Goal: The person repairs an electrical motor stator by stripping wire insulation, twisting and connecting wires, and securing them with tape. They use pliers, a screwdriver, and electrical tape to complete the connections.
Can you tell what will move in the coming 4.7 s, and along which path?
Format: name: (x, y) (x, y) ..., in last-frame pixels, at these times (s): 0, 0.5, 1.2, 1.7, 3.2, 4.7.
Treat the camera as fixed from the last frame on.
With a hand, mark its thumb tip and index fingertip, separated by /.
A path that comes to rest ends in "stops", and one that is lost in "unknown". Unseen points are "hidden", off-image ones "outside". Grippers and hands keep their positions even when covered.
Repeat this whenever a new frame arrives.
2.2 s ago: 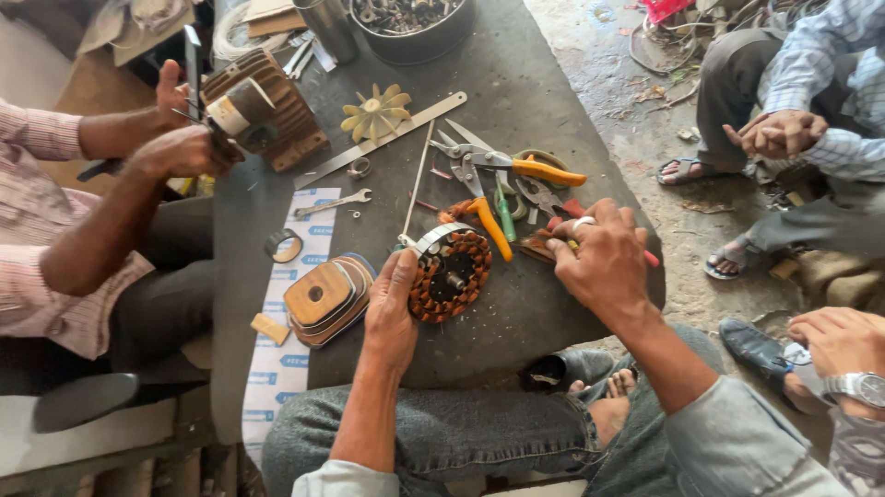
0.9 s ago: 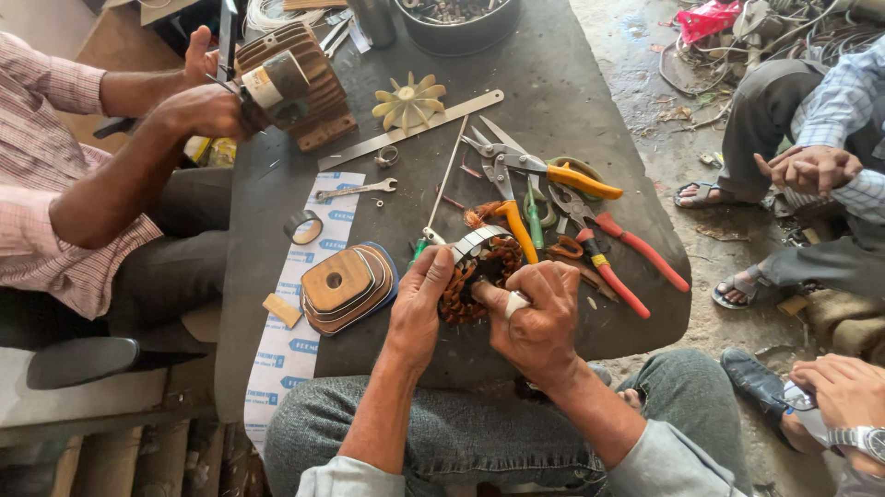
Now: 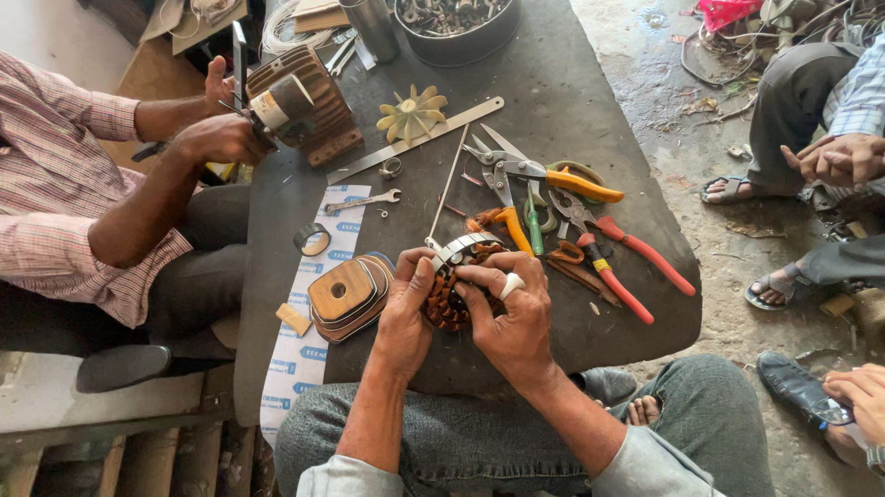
motor stator with copper windings and shaft: (463, 282) (475, 274) (467, 281) (492, 308) (481, 299) (477, 308)
left hand: (418, 262)/(434, 257) (457, 285)/(459, 271) (434, 274)/(437, 266) (424, 281)/(448, 287) (448, 277)/(476, 268) (442, 292)/(457, 263)
right hand: (457, 285)/(459, 269) (481, 279)/(489, 276) (603, 300)/(606, 282) (612, 344)/(616, 321) (529, 271)/(534, 251) (500, 317)/(506, 288)

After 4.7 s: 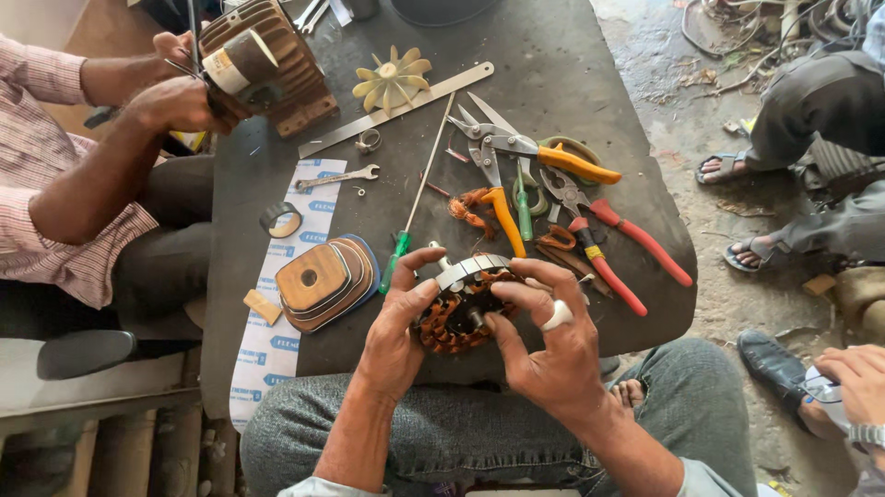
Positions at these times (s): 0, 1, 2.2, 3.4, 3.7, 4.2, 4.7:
left hand: (427, 285)/(443, 252) (442, 282)/(441, 251) (439, 281)/(457, 266) (438, 284)/(462, 271) (438, 285)/(465, 274) (444, 286)/(475, 286) (448, 287)/(441, 262)
right hand: (490, 313)/(498, 283) (499, 284)/(494, 270) (494, 296)/(498, 278) (496, 293)/(499, 280) (497, 288)/(510, 270) (499, 295)/(493, 297) (504, 299)/(492, 299)

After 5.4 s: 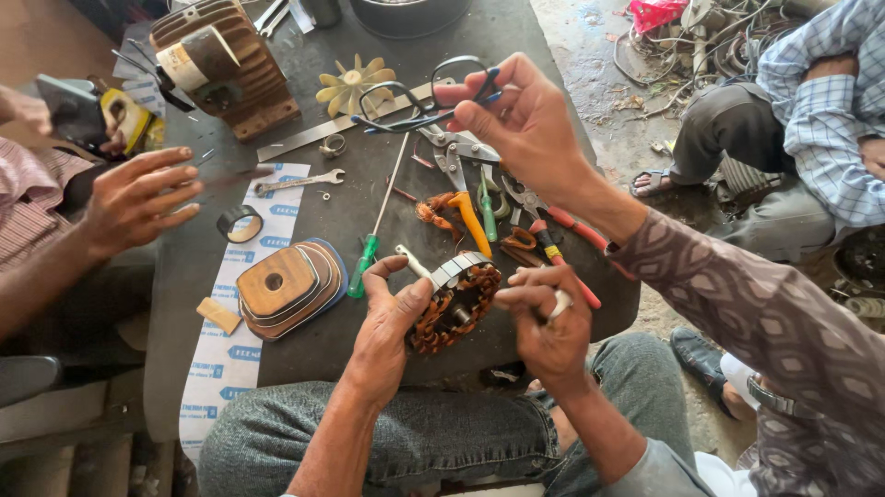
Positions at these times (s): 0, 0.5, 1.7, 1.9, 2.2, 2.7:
motor stator with copper windings and shaft: (455, 301) (466, 305) (503, 326) stops
left hand: (414, 283)/(406, 261) (431, 295)/(426, 275) (524, 371)/(458, 311) stops
right hand: (499, 295)/(502, 295) (495, 308)/(508, 295) (547, 320)/(546, 314) stops

